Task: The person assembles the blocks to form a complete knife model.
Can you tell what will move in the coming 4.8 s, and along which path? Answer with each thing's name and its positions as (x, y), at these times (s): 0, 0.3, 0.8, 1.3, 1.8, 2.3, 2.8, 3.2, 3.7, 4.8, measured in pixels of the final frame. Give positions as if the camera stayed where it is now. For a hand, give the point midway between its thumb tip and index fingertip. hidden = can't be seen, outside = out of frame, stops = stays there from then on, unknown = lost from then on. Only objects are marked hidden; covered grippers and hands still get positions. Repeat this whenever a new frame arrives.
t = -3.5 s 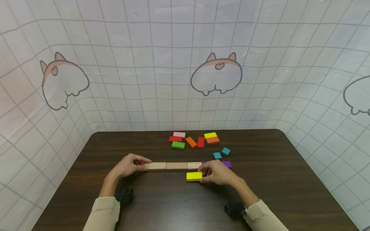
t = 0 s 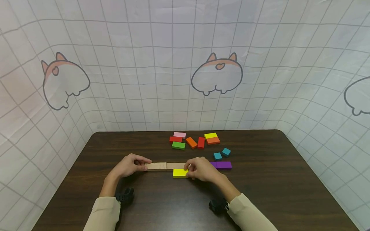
orange rectangular block: (213, 141) (213, 141) (213, 141) (213, 141) (213, 141) (213, 142) (212, 142) (214, 140) (215, 149) (210, 173)
right hand: (185, 171) (186, 169) (206, 146) (215, 139) (215, 139) (214, 141) (215, 140) (216, 139) (218, 148) (213, 171)

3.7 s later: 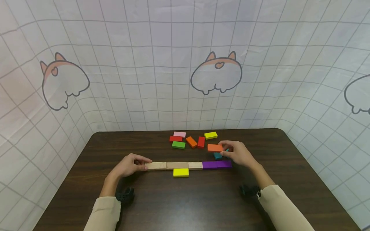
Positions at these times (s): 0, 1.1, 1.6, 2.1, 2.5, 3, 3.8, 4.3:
orange rectangular block: (215, 148) (210, 172) (205, 174) (204, 174) (202, 173) (199, 172) stops
right hand: (217, 148) (213, 170) (208, 171) (208, 171) (205, 171) (202, 170) stops

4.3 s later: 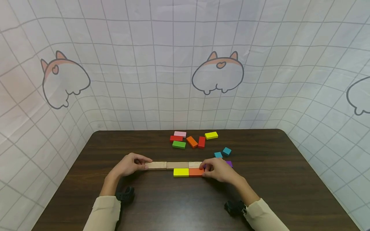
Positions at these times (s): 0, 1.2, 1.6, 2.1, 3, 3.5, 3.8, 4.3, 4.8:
yellow rectangular block: (211, 135) (211, 135) (211, 135) (211, 138) (216, 138) (220, 143) (219, 151) (218, 165) (218, 173)
right hand: (200, 169) (214, 135) (213, 134) (212, 137) (217, 138) (221, 143) (221, 151) (220, 163) (219, 171)

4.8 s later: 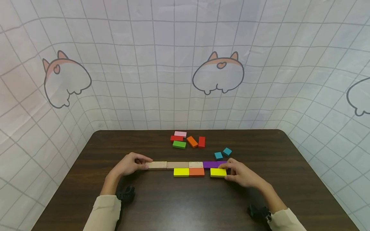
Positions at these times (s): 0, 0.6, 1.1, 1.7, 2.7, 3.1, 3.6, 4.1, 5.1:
right hand: (219, 171) (219, 173) (219, 173) (216, 171) (214, 170) (213, 170) (215, 169) (210, 148) (202, 142)

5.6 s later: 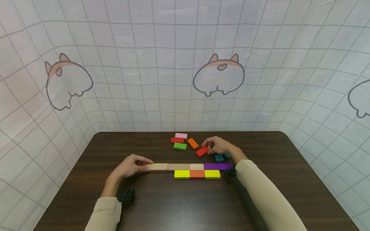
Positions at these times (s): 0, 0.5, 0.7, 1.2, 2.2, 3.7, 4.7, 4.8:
red rectangular block: (202, 151) (202, 152) (202, 152) (202, 156) (198, 182) (189, 183) (183, 182) (183, 182)
right hand: (204, 149) (205, 149) (204, 150) (205, 155) (202, 180) (194, 181) (187, 179) (187, 179)

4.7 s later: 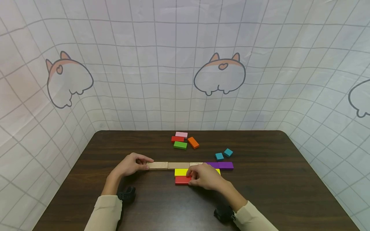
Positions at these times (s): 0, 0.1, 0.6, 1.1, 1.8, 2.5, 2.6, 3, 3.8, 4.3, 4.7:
orange rectangular block: (194, 142) (194, 142) (194, 142) (194, 142) (193, 143) (193, 143) (194, 143) (197, 147) (197, 146) (197, 158) (201, 172)
right hand: (188, 178) (187, 178) (187, 178) (194, 159) (195, 142) (194, 141) (195, 142) (198, 145) (199, 146) (199, 157) (202, 171)

